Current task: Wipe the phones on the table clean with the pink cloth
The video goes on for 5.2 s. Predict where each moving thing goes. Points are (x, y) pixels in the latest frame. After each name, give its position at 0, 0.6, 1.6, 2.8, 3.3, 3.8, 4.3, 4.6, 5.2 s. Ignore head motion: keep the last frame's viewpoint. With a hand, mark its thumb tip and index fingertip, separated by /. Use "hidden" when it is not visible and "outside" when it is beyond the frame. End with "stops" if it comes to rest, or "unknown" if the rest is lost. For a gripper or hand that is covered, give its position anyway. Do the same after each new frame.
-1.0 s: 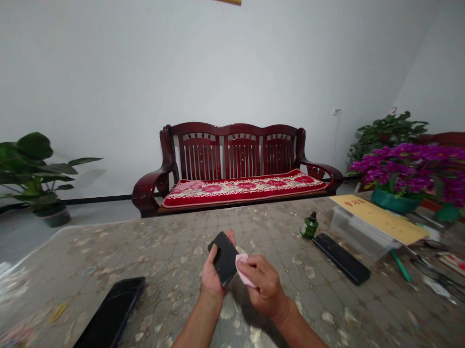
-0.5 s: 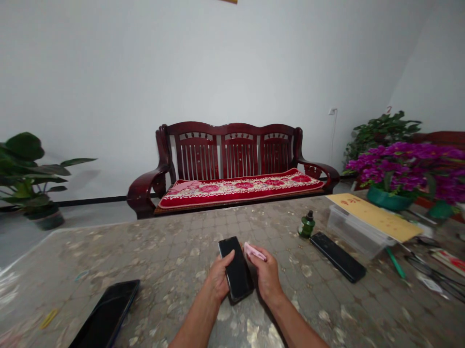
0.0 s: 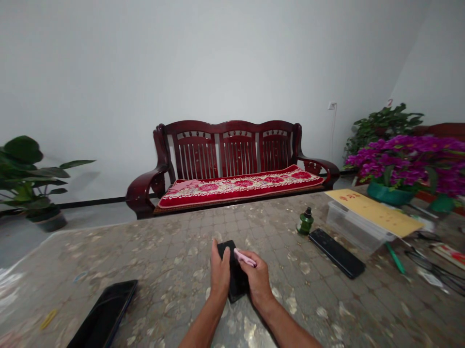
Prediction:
pink cloth: (245, 257) (246, 258) (247, 251) (245, 252) (241, 248) (228, 250) (229, 251) (240, 246) (244, 258)
left hand: (227, 247)/(218, 238) (236, 248)/(233, 238) (238, 295)/(233, 265) (232, 296)/(236, 276) (232, 297)/(237, 276) (234, 298)/(238, 278) (236, 297)/(241, 280) (236, 296)/(241, 278) (239, 293)/(242, 282)
right hand: (239, 261)/(238, 253) (239, 260)/(238, 253) (243, 252)/(241, 246) (243, 255)/(239, 249) (245, 250)/(234, 248) (233, 250)/(228, 255) (234, 250)/(229, 256) (245, 247)/(238, 249) (249, 256)/(240, 262)

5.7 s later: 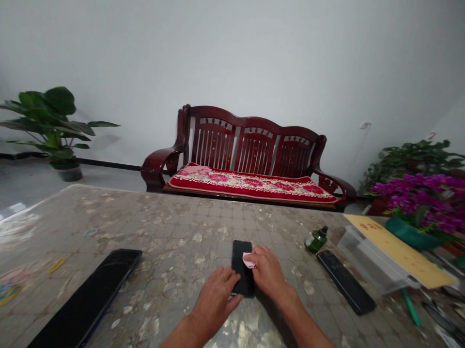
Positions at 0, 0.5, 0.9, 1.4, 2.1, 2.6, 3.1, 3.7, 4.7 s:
pink cloth: (248, 260) (250, 261) (251, 257) (243, 258) (240, 245) (238, 245) (238, 250) (241, 259) (249, 259)
right hand: (254, 260)/(244, 263) (257, 260)/(247, 264) (255, 257)/(248, 262) (248, 257)/(241, 263) (243, 246)/(237, 250) (243, 247)/(237, 253) (242, 251)/(237, 259) (247, 261)/(239, 264) (255, 261)/(244, 262)

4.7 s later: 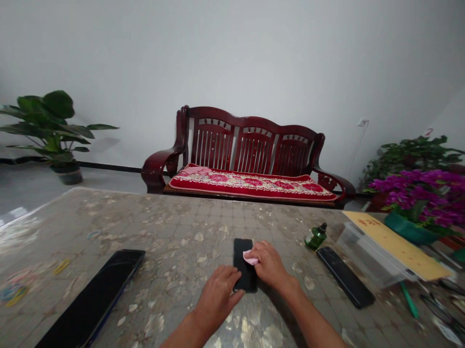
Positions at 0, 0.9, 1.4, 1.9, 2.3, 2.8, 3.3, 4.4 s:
black smartphone: (244, 265) (244, 264) (237, 259) stops
pink cloth: (250, 257) (251, 257) (243, 249) (242, 250) (239, 253) (234, 250) (232, 250) (239, 244)
left hand: (237, 291)/(242, 277) (237, 291)/(242, 277) (227, 283)/(235, 274) (227, 280)/(235, 277) (229, 279)/(234, 279) stops
right hand: (256, 259)/(245, 260) (256, 260)/(247, 263) (247, 250)/(240, 255) (246, 252)/(241, 257) (242, 252)/(238, 258) (239, 252)/(231, 255) (238, 250)/(231, 254) (245, 246)/(238, 252)

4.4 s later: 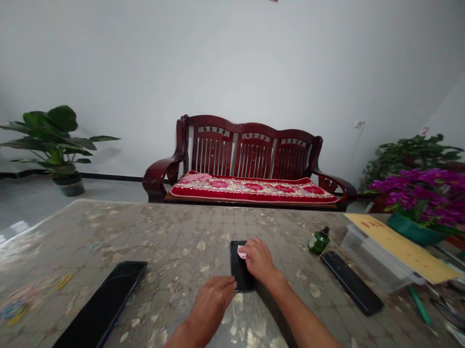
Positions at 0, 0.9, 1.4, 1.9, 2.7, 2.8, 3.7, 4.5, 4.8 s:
pink cloth: (242, 251) (245, 259) (245, 255) (247, 256) (243, 262) (241, 254) (245, 267) (263, 252) (264, 250)
left hand: (234, 286)/(238, 285) (234, 287)/(238, 286) (234, 286)/(238, 285) (234, 286)/(238, 286) (234, 286)/(238, 286) (234, 286)/(238, 286) (234, 286)/(237, 287) (224, 256)/(247, 247) (226, 257)/(248, 249)
right hand: (248, 253)/(241, 259) (248, 263)/(241, 263) (246, 262)/(242, 258) (249, 262)/(243, 260) (245, 266)/(241, 269) (243, 262)/(239, 265) (246, 274)/(240, 277) (265, 251)/(260, 250) (267, 248)/(262, 248)

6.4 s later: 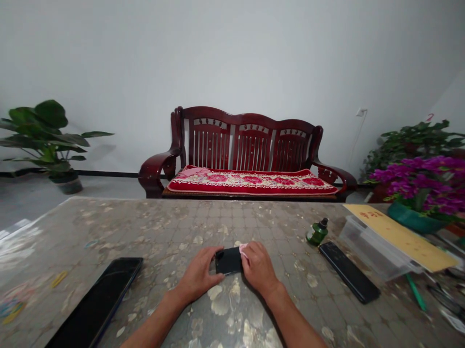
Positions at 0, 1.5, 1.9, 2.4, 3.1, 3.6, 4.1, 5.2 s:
pink cloth: (243, 249) (253, 245) (256, 248) (257, 256) (255, 259) (245, 261) (250, 256) (248, 250)
right hand: (245, 255)/(239, 254) (256, 248)/(248, 249) (261, 253)/(254, 254) (261, 259)/(256, 261) (260, 265)/(254, 268) (251, 267)/(244, 271) (254, 262)/(246, 262) (251, 255)/(244, 253)

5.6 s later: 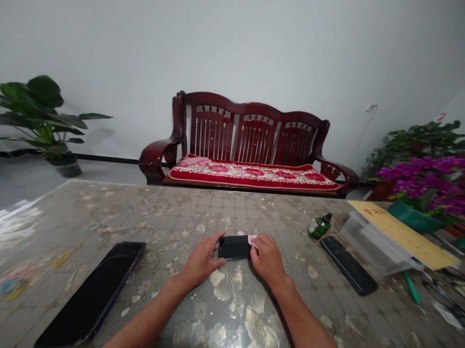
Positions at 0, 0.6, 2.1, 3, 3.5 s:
pink cloth: (252, 240) (247, 241) (244, 238) (250, 248) (247, 250)
right hand: (256, 246)/(248, 244) (251, 248)/(243, 245) (248, 243)/(241, 240) (256, 254)/(249, 256) (252, 258)/(247, 261)

